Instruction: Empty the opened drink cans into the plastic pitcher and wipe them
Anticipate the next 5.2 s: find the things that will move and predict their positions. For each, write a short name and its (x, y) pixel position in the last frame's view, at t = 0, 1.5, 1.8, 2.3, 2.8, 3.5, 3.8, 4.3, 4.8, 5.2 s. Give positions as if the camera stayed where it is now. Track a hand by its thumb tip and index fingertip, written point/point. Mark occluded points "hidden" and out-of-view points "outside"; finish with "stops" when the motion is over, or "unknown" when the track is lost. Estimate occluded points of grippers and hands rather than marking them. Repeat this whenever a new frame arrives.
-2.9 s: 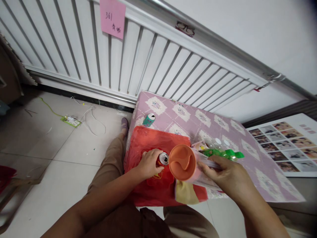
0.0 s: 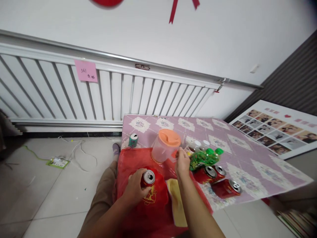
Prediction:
yellow cloth: (176, 202) (179, 206) (179, 206) (190, 208) (170, 193) (166, 186) (168, 185) (165, 200) (163, 194) (155, 205)
right hand: (181, 147)/(178, 155) (175, 194)/(175, 181) (173, 197)/(176, 184) (194, 198)/(195, 188) (170, 179)/(165, 166) (154, 175)/(149, 171) (155, 179)/(151, 174) (151, 185)/(147, 180) (163, 179)/(157, 171) (157, 188)/(153, 177)

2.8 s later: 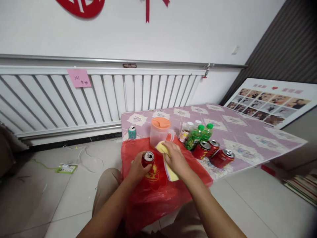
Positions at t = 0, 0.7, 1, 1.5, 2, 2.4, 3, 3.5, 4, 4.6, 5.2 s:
yellow cloth: (168, 163) (164, 160) (166, 158) (164, 170) (163, 167) (158, 177) (155, 170) (153, 171) (153, 172) (152, 173) (154, 175)
left hand: (149, 165)/(146, 152) (149, 165)/(146, 152) (149, 165)/(146, 152) (149, 165)/(146, 152) (148, 165)/(146, 152) (149, 165)/(146, 152) (150, 163)/(146, 149) (145, 165)/(147, 152) (146, 165)/(145, 151) (147, 164)/(144, 153) (142, 165)/(145, 149)
right hand: (166, 153)/(161, 144) (153, 154)/(149, 152) (154, 157)/(151, 154) (152, 162)/(148, 159) (162, 156)/(156, 150) (158, 164)/(153, 157) (153, 156)/(152, 151) (152, 156)/(152, 151) (150, 156)/(151, 152) (150, 159)/(151, 153) (151, 161)/(151, 155)

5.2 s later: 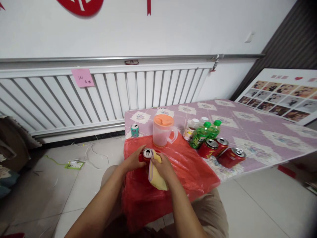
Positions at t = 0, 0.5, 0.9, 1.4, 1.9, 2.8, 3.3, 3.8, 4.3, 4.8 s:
red drink can: (146, 155) (148, 154) (150, 154) (153, 155) (152, 152) (149, 156) (151, 158) (148, 157) (150, 161) (149, 157)
yellow cloth: (156, 173) (156, 172) (161, 178) (162, 183) (158, 179) (159, 180) (162, 186) (159, 183) (161, 185) (162, 179)
left hand: (144, 163)/(148, 147) (152, 161)/(151, 147) unknown
right hand: (153, 159)/(153, 153) (155, 155)/(155, 148) (159, 159)/(156, 156) (164, 158)/(151, 159) (162, 159)/(158, 153) (157, 161)/(156, 150) (163, 161)/(157, 155) (160, 163)/(159, 155) (159, 164)/(157, 153) (161, 162)/(165, 154)

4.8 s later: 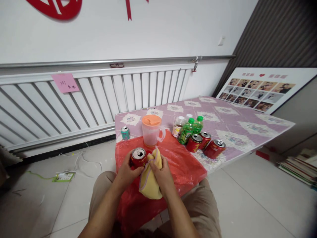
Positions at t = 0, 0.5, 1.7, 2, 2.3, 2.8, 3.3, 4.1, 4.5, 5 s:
red drink can: (139, 158) (139, 162) (137, 159) (130, 155) (129, 155) (134, 159) (150, 167) (207, 159) (211, 157) (207, 154)
yellow cloth: (151, 177) (157, 172) (151, 186) (157, 187) (177, 176) (170, 173) (178, 174) stops
left hand: (144, 166)/(138, 150) (142, 168)/(137, 150) (140, 165)/(133, 148) (134, 158)/(126, 146) (133, 158)/(125, 148) (140, 164)/(133, 151) (152, 176)/(147, 156) (147, 168)/(144, 160) unknown
right hand: (150, 161)/(154, 153) (157, 165)/(157, 153) (150, 170)/(147, 167) (158, 174)/(156, 170) (174, 167)/(173, 158) (167, 170)/(165, 158) (153, 182)/(152, 159) (200, 163)/(206, 159) (204, 160)/(210, 157) (201, 157)/(210, 153)

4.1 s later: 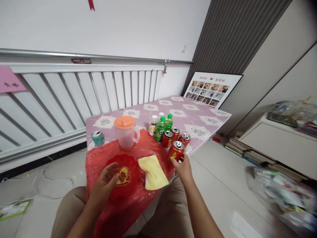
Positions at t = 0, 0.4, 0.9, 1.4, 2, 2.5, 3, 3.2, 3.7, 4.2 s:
red drink can: (176, 151) (180, 149) (177, 147) (174, 146) stops
teal drink can: (98, 139) (98, 139) (98, 139) (98, 139) (98, 139) (99, 136) (96, 133) (101, 141) (116, 167) (116, 169)
right hand: (171, 156)/(176, 151) (174, 152)/(179, 149) (173, 150)/(179, 145) (174, 151)/(182, 147) (132, 185)/(130, 174) unknown

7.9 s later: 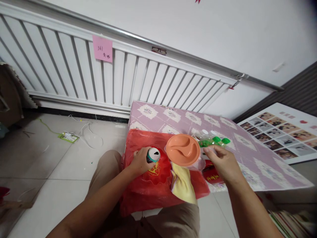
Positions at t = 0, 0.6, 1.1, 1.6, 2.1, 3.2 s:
right hand: (203, 148)/(205, 153) (198, 149)/(202, 155) (194, 148)/(199, 154) (193, 148)/(199, 154) (193, 147)/(199, 152) (189, 148)/(195, 151)

